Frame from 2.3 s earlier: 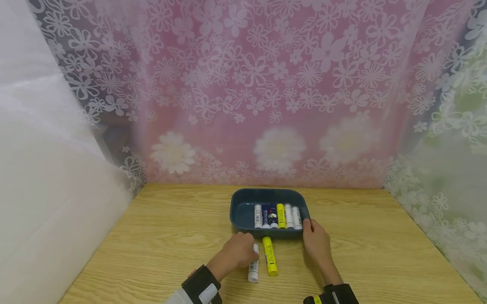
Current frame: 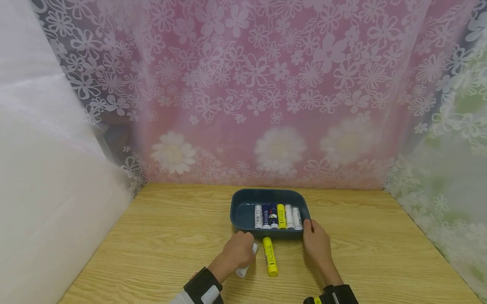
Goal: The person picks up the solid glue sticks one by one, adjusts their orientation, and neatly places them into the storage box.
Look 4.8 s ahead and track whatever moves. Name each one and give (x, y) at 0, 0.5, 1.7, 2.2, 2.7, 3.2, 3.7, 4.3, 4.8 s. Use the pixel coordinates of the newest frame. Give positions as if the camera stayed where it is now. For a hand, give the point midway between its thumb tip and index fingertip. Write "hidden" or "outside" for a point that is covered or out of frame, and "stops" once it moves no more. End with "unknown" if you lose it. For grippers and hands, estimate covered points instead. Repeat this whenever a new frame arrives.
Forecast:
white glue stick: (247, 260) (248, 259) (257, 232) (259, 213) (262, 201) (258, 200) (253, 210) (252, 214) (253, 215)
left hand: (254, 253) (255, 252) (264, 228) (264, 213) (269, 200) (263, 197) (256, 205) (255, 210) (255, 213)

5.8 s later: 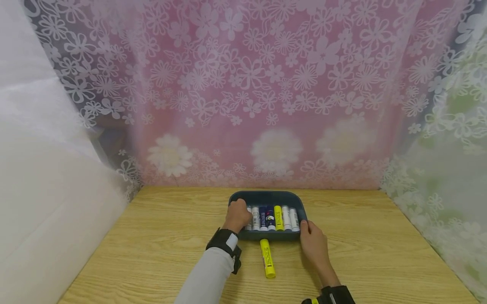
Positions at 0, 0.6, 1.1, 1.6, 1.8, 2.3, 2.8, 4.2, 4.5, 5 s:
left hand: (251, 213) (251, 214) (249, 210) (257, 207) (265, 207) (275, 226) (274, 242) (271, 253) stops

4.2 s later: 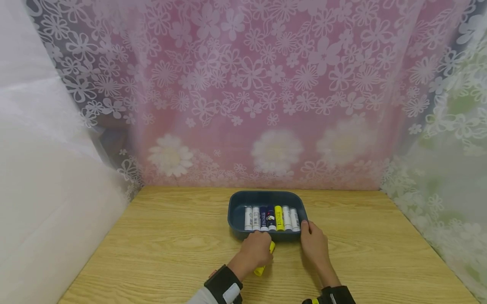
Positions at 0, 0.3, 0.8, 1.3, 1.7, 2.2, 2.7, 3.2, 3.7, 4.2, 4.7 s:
yellow glue stick: (266, 258) (265, 258) (266, 259) (265, 259) (264, 259) (263, 254) (267, 235) (256, 199) (246, 192) (244, 206) (243, 215)
left hand: (272, 253) (270, 253) (270, 253) (270, 253) (269, 254) (270, 252) (275, 232) (267, 194) (253, 189) (250, 203) (248, 210)

